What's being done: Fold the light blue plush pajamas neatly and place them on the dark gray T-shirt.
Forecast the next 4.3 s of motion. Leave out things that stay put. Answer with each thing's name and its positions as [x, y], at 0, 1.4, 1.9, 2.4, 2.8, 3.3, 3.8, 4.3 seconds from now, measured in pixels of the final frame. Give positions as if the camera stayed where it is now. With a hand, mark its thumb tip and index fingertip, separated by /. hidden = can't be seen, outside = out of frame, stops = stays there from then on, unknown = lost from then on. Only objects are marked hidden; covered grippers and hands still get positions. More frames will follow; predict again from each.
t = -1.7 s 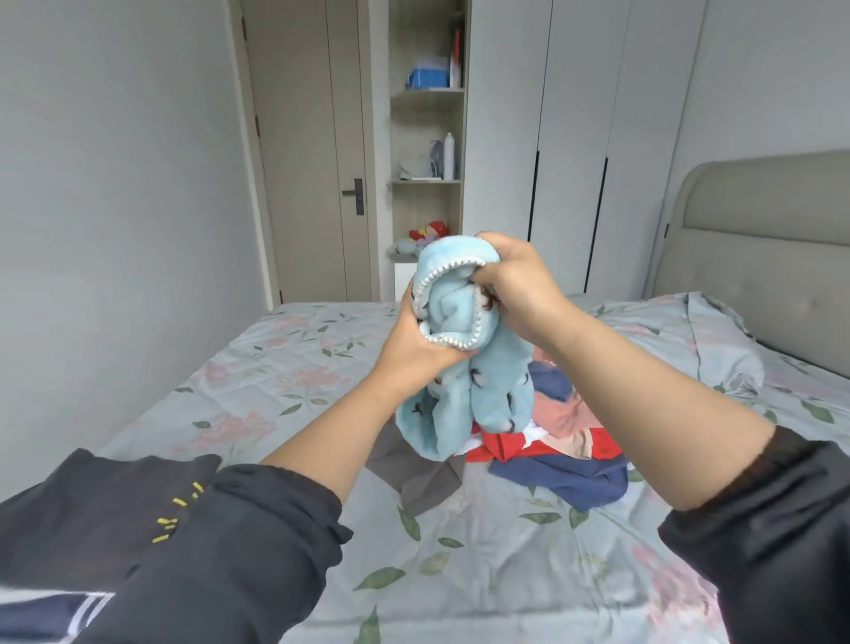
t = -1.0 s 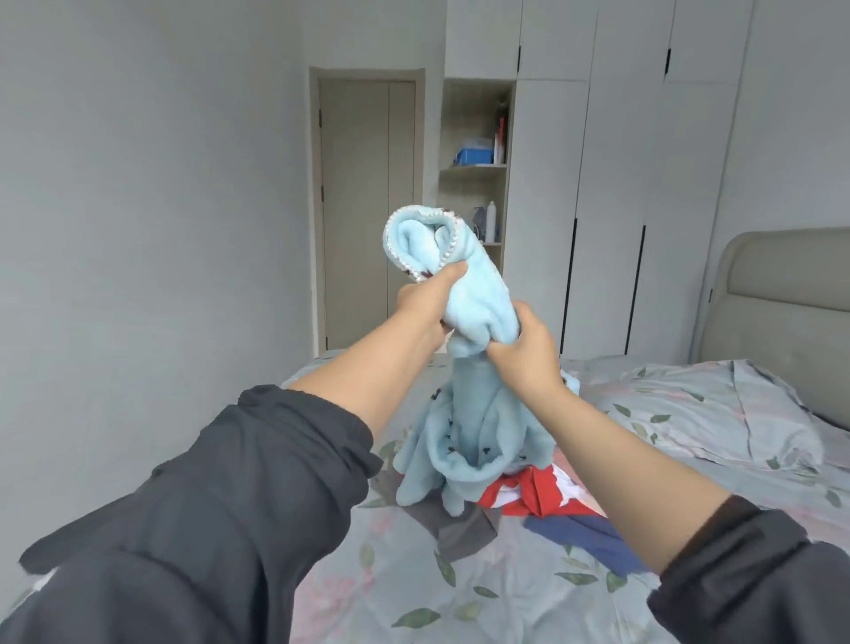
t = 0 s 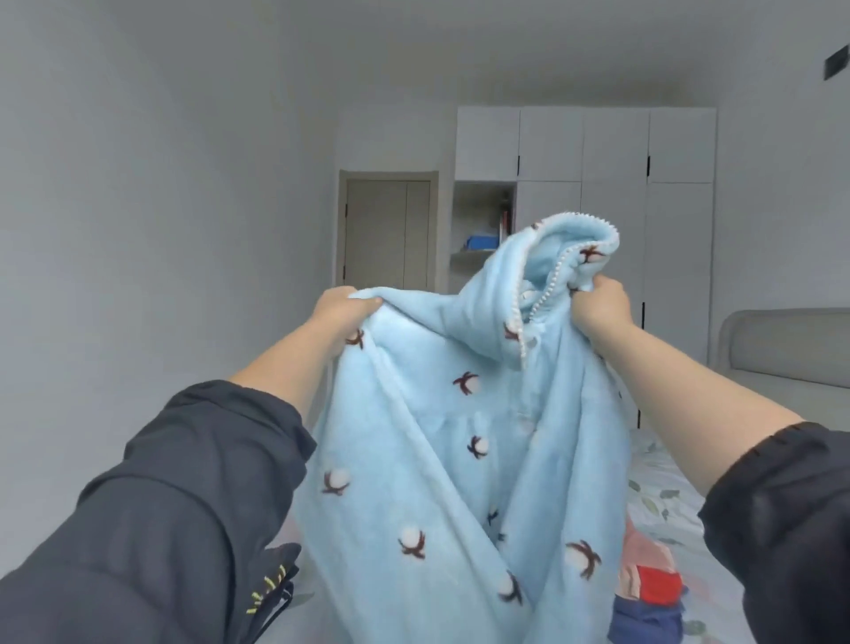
light blue plush pajama top: [471, 471] outside outside outside outside outside outside outside
left hand: [380, 302]/[371, 307] [355, 529]/[352, 521] [442, 606]/[441, 583] outside/[513, 620] outside/[531, 625] outside outside/[585, 630] outside/[598, 643]
right hand: [578, 289]/[569, 297] [486, 500]/[504, 482] [482, 607]/[491, 579] outside [635, 609]/[643, 606] outside [749, 606]/[730, 596] outside

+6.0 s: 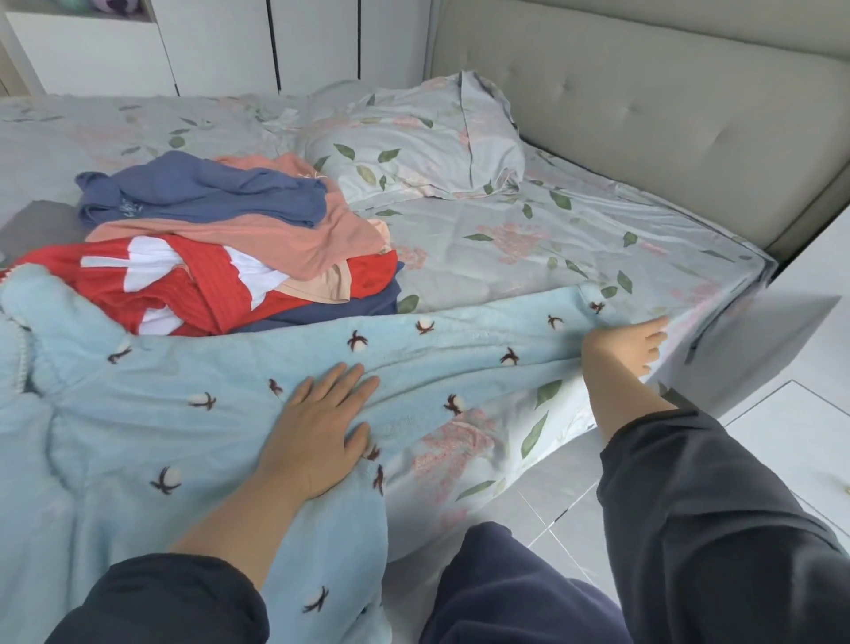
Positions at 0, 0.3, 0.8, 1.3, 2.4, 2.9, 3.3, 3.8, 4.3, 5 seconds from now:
light blue plush pajama top: [146, 471] [120, 515] [120, 515] [120, 515] [108, 545] outside [42, 548] outside [66, 568] [94, 557]
left hand: [362, 417]/[373, 369] [364, 424]/[363, 365] [260, 476]/[249, 414] outside outside unknown
right hand: [600, 336]/[663, 321] [417, 380]/[415, 344] [341, 391]/[360, 351] [28, 605]/outside outside outside outside outside outside [131, 477]/[157, 424]

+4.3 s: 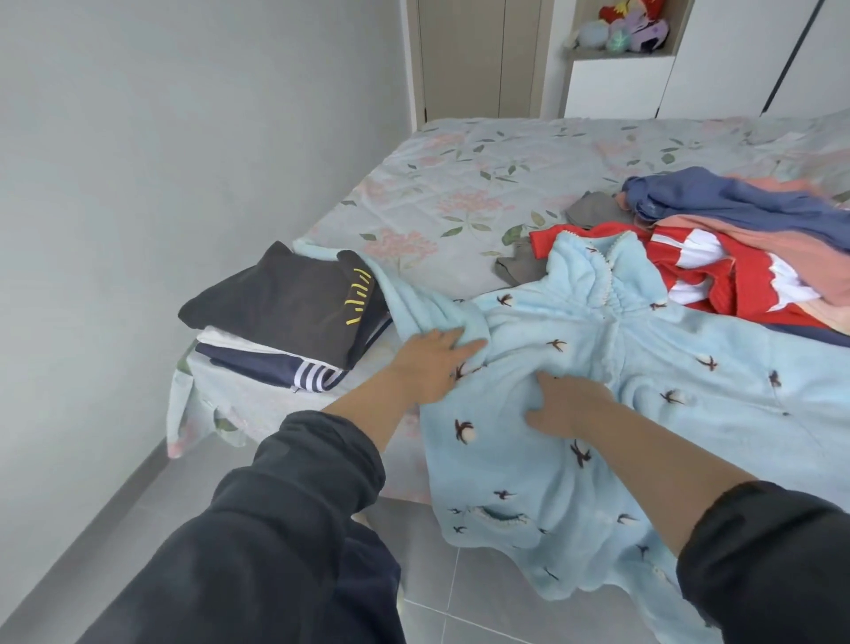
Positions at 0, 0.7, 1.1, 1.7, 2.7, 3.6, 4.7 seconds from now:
light blue plush pajama top: [604, 412] [605, 417] [605, 417] [612, 411] [586, 400] [619, 436] [624, 438]
left hand: [457, 369]/[477, 336] [549, 374]/[545, 343] [540, 370]/[537, 339] [438, 331]/[443, 317] [364, 223]/[366, 200] [627, 439]/[639, 435] [543, 453]/[586, 405]
right hand: [522, 407]/[535, 360] [655, 384]/[667, 361] [613, 388]/[618, 355] [519, 370]/[529, 330] [482, 380]/[494, 338] [691, 385]/[678, 385] [729, 461]/[764, 482]

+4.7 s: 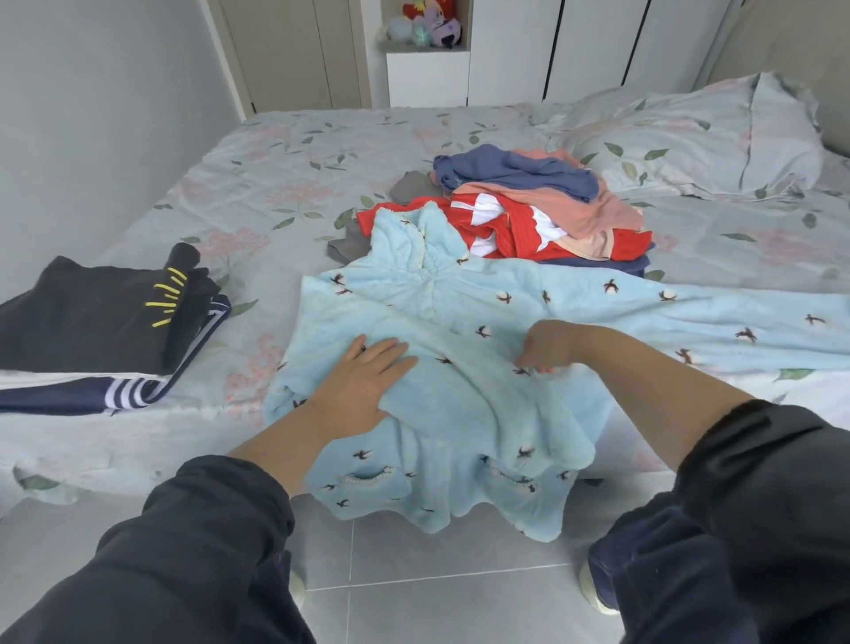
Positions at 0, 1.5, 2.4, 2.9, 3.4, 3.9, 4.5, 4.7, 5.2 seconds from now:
light blue plush pajama top: [445, 372] [444, 380] [443, 361] [443, 361] [443, 361] [443, 361] [443, 361] [446, 345] [453, 376]
left hand: [384, 403]/[410, 352] [273, 415]/[307, 367] [346, 368]/[335, 332] [344, 368]/[336, 332] [455, 358]/[452, 328] [598, 363]/[591, 327] [609, 358]/[625, 328] [608, 357]/[616, 324] [401, 284]/[426, 290]
right hand: [513, 366]/[537, 375] [469, 365]/[470, 369] [409, 332]/[408, 307] [412, 343]/[414, 315] [536, 351]/[537, 324] [679, 350]/[690, 332] [830, 369]/outside outside [561, 312]/[541, 303]

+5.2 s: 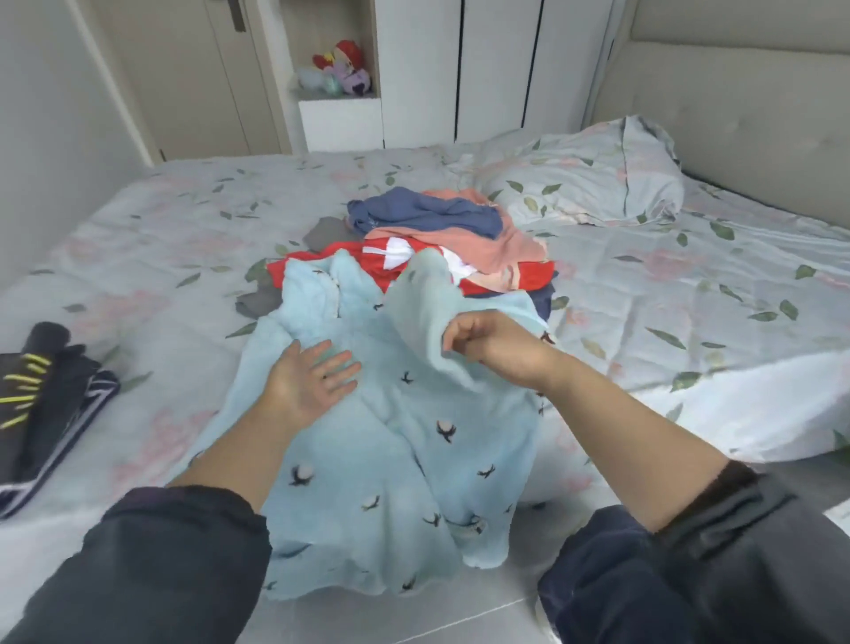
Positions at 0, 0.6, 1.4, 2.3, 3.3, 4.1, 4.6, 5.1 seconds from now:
left hand: [308, 340]/[337, 342] [274, 372]/[290, 368] [265, 433]/[286, 420] [319, 398]/[320, 408] [318, 420]/[320, 389] [280, 362]/[262, 338] [293, 313]/[279, 294] [284, 325]/[291, 316]
right hand: [466, 355]/[443, 350] [404, 386]/[402, 359] [395, 389]/[390, 358] [486, 372]/[487, 383] [408, 388]/[408, 355] [412, 348]/[429, 318] [377, 305]/[386, 295] [396, 315]/[387, 310]

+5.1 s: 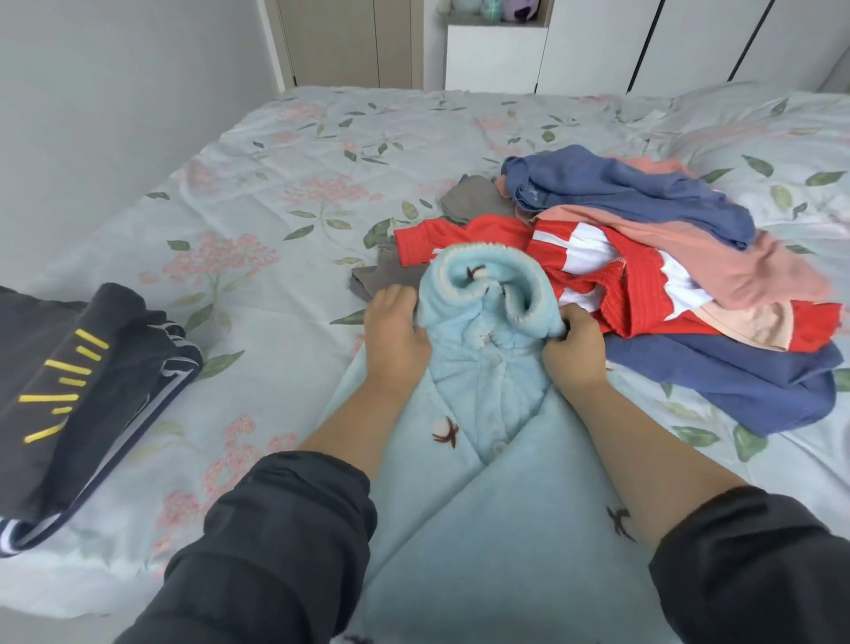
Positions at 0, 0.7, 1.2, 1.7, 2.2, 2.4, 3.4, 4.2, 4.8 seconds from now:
light blue plush pajama top: [498, 478] [505, 523] [508, 509] [511, 495] [524, 360] [518, 369] [514, 551] [514, 548] [502, 502]
left hand: [406, 330]/[417, 320] [443, 397]/[436, 339] [428, 379]/[427, 335] [414, 308]/[417, 280] [416, 32]/[429, 3] [405, 132]/[423, 99] [435, 440]/[421, 426] [443, 403]/[442, 342] [400, 372]/[403, 341]
right hand: [560, 343]/[548, 333] [524, 414]/[530, 362] [547, 379]/[522, 337] [602, 284]/[589, 272] [711, 19]/outside [641, 125]/[619, 96] [650, 556]/[603, 493] [566, 437]/[564, 378] [592, 389]/[596, 343]

